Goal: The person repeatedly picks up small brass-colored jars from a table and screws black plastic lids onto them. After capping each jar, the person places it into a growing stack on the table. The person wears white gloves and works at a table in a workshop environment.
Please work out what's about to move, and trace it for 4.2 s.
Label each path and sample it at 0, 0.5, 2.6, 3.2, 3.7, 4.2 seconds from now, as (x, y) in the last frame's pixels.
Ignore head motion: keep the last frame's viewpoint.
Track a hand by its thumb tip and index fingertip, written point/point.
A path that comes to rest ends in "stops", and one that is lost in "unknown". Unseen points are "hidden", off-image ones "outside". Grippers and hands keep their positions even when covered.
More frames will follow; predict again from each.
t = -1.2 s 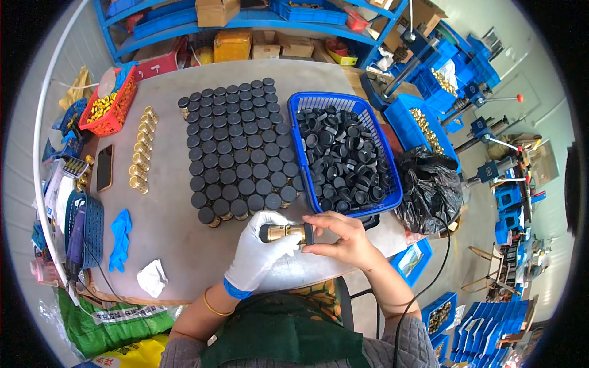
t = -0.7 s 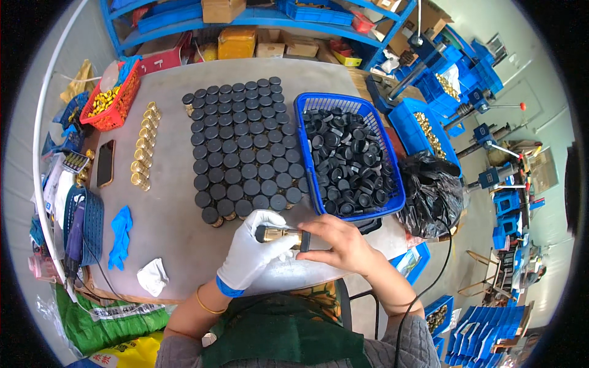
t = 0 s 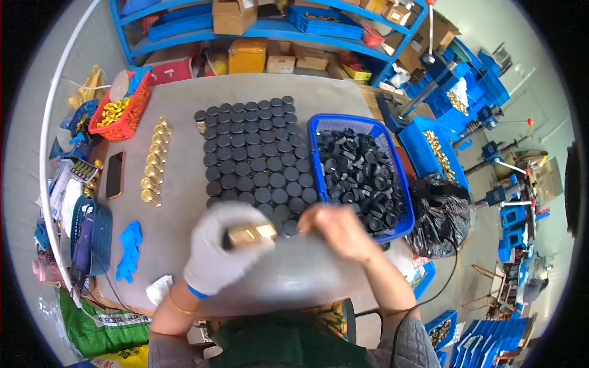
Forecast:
brass jar with black lids: (250, 235) (198, 129) hidden hidden hidden (200, 133)
brass jar: (150, 197) (150, 197) hidden hidden hidden (266, 294)
black plastic lid: hidden hidden (314, 231) hidden hidden (289, 297)
left hand: (261, 240)/(252, 213) (201, 134)/(189, 115) (167, 216)/(164, 206) (282, 273)/(279, 261) (289, 289)/(291, 272) (275, 292)/(275, 290)
right hand: (317, 214)/(313, 226) (335, 181)/(337, 160) (310, 243)/(310, 217) (291, 284)/(290, 266) (292, 287)/(288, 270) (287, 310)/(285, 291)

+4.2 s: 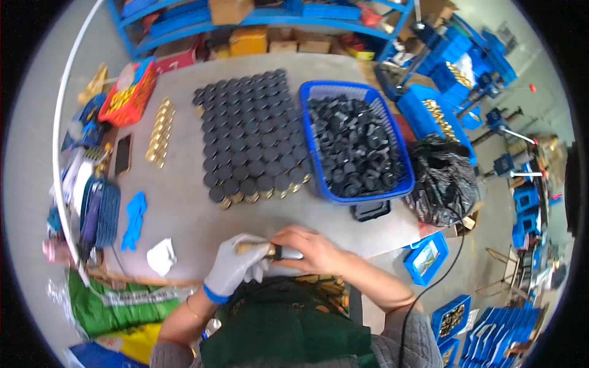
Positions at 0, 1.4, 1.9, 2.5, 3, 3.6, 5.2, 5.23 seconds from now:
brass jar: (255, 249) (275, 215) stops
left hand: (264, 247)/(265, 248) (284, 223)/(271, 212) (240, 310)/(231, 302) (262, 348)/(261, 343) (233, 324)/(226, 316) (214, 327)/(207, 312) (208, 253)/(256, 232) (213, 251)/(260, 229)
right hand: (276, 267)/(272, 245) (305, 309)/(310, 303) (307, 300)/(295, 298) (259, 327)/(259, 317) (238, 316)/(239, 312) (231, 326)/(228, 320) (283, 295)/(286, 270) (283, 288)/(289, 260)

